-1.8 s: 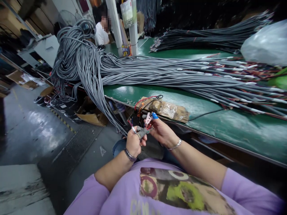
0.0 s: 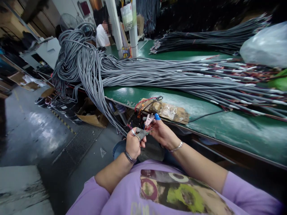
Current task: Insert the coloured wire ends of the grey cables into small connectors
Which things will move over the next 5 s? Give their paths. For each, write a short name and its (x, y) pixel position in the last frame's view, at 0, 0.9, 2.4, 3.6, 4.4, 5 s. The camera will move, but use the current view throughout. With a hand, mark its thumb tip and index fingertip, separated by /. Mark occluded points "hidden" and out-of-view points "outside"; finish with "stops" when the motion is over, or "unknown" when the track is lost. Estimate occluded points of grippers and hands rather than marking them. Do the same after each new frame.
grey cable ends with coloured wires: (139, 133) (138, 133) (137, 135) (138, 133) (138, 132) (143, 138)
left hand: (146, 131)/(143, 136) (143, 131)/(141, 135) (144, 132)/(143, 138) (144, 130)/(143, 137) (144, 129)/(142, 137) (152, 140)/(149, 142)
right hand: (156, 114)/(149, 121) (151, 121)/(144, 127) (154, 117)/(149, 124) (152, 116)/(147, 120) (155, 115)/(149, 122) (144, 135)/(146, 138)

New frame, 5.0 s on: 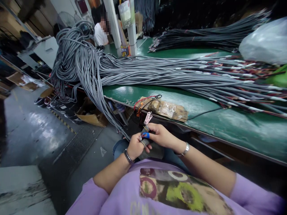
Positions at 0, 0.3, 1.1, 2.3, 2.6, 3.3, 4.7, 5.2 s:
grey cable ends with coloured wires: (142, 137) (137, 133) (135, 133) (137, 136) (135, 134) (139, 131) stops
left hand: (151, 139)/(149, 140) (142, 130)/(142, 135) (138, 130)/(138, 132) (143, 134)/(141, 138) (141, 132)/(140, 136) (146, 129)/(145, 132) stops
right hand: (143, 133)/(145, 136) (145, 130)/(146, 132) (143, 131)/(146, 133) (143, 131)/(145, 132) (151, 123)/(150, 127) (153, 114)/(146, 121) (153, 115)/(146, 121) (153, 111)/(147, 119)

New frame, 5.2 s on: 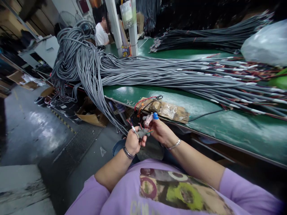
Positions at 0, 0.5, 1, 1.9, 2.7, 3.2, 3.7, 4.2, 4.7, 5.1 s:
right hand: (154, 112)/(148, 120) (152, 115)/(147, 118) (151, 115)/(150, 123) (154, 111)/(148, 118) (154, 114)/(147, 119) (152, 114)/(147, 119) (156, 112)/(148, 120) (152, 114)/(147, 119) (154, 113)/(147, 120) (147, 132)/(148, 132)

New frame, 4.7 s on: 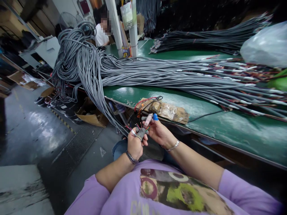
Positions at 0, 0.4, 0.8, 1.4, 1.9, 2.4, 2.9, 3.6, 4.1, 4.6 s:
left hand: (144, 129)/(143, 132) (146, 134)/(145, 139) (150, 136)/(147, 139) (150, 135)/(147, 140) (143, 131)/(143, 135) (140, 130)/(143, 134) (144, 129)/(145, 133) (145, 131)/(146, 135) (143, 128)/(144, 132) (143, 129)/(145, 133)
right hand: (154, 114)/(147, 120) (147, 132)/(148, 133) (146, 132)/(147, 135) (146, 132)/(149, 133) (145, 130)/(148, 132) (148, 128)/(150, 131) (152, 117)/(146, 124) (155, 112)/(147, 120) (150, 116)/(148, 120) (154, 114)/(148, 120)

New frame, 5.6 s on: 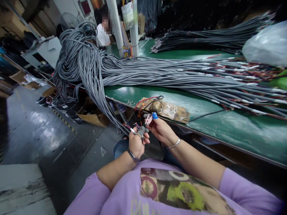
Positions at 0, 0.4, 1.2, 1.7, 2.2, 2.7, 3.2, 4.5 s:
grey cable ends with coloured wires: (139, 131) (139, 133) (142, 139) (145, 136) (146, 137) (141, 133) (141, 135) (142, 131)
left hand: (144, 127)/(144, 130) (144, 129)/(145, 133) (150, 142)/(151, 143) (150, 136)/(148, 138) (154, 138)/(150, 141) (145, 132)/(144, 135) (146, 135)/(144, 138) (147, 130)/(145, 133)
right hand: (152, 113)/(148, 117) (157, 113)/(151, 120) (144, 139)/(144, 135) (151, 129)/(153, 131) (149, 134)/(151, 134) (148, 131)/(151, 133) (144, 131)/(146, 133) (154, 115)/(148, 123)

